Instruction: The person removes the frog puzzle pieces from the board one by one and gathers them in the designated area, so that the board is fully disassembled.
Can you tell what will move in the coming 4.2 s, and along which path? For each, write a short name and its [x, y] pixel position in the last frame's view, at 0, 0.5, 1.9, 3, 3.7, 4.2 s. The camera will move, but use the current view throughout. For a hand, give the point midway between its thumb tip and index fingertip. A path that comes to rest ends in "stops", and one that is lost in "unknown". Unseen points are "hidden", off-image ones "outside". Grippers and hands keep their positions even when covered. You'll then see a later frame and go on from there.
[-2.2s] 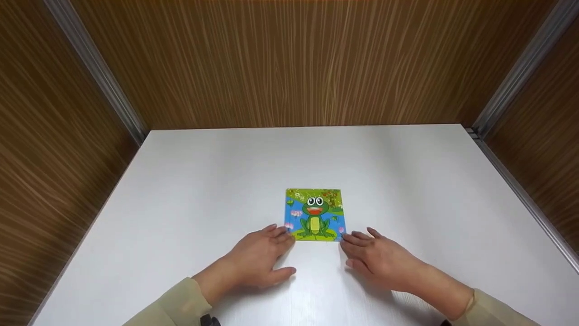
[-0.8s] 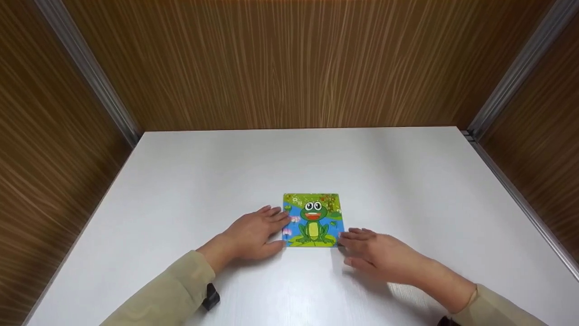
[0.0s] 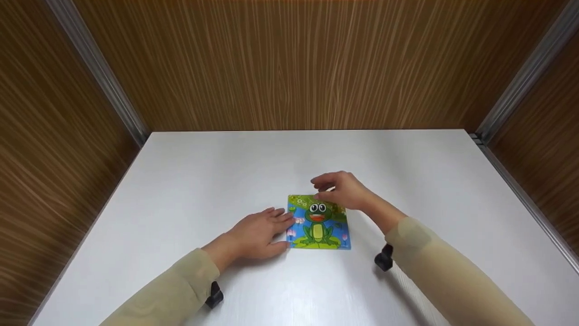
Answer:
right hand: [317, 188] [308, 200] [306, 205] [306, 204] [306, 203] [307, 199]

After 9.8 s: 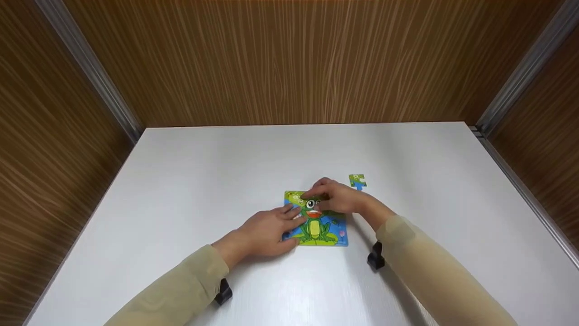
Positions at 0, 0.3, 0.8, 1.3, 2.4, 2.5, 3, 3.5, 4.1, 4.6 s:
puzzle piece with frog eyes: [312, 200] [313, 200] [312, 201] [313, 200] [313, 201] [313, 201] [313, 200] [312, 199] [312, 195] [334, 177]
right hand: [313, 200] [313, 201] [313, 202] [313, 201] [312, 201] [313, 200] [314, 199] [314, 196] [317, 190] [340, 175]

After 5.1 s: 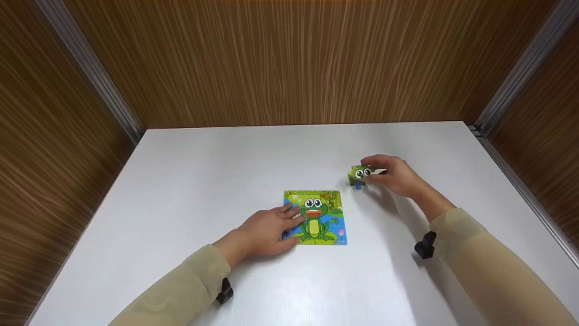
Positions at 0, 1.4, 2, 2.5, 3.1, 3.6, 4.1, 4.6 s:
puzzle piece with frog eyes: [361, 171] [380, 176] stops
right hand: [367, 168] [386, 174] [387, 175] [388, 167] [347, 183] [336, 200] stops

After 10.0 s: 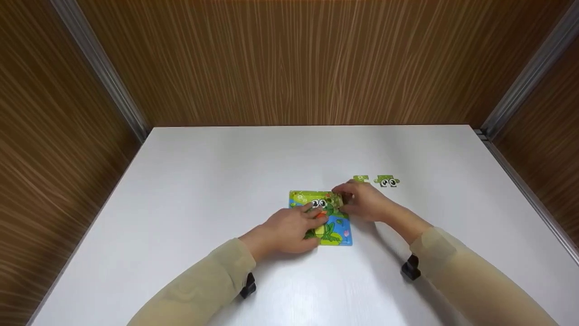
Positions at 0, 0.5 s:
leafy green corner puzzle piece: [337, 199] [353, 190]
right hand: [341, 198] [359, 187]

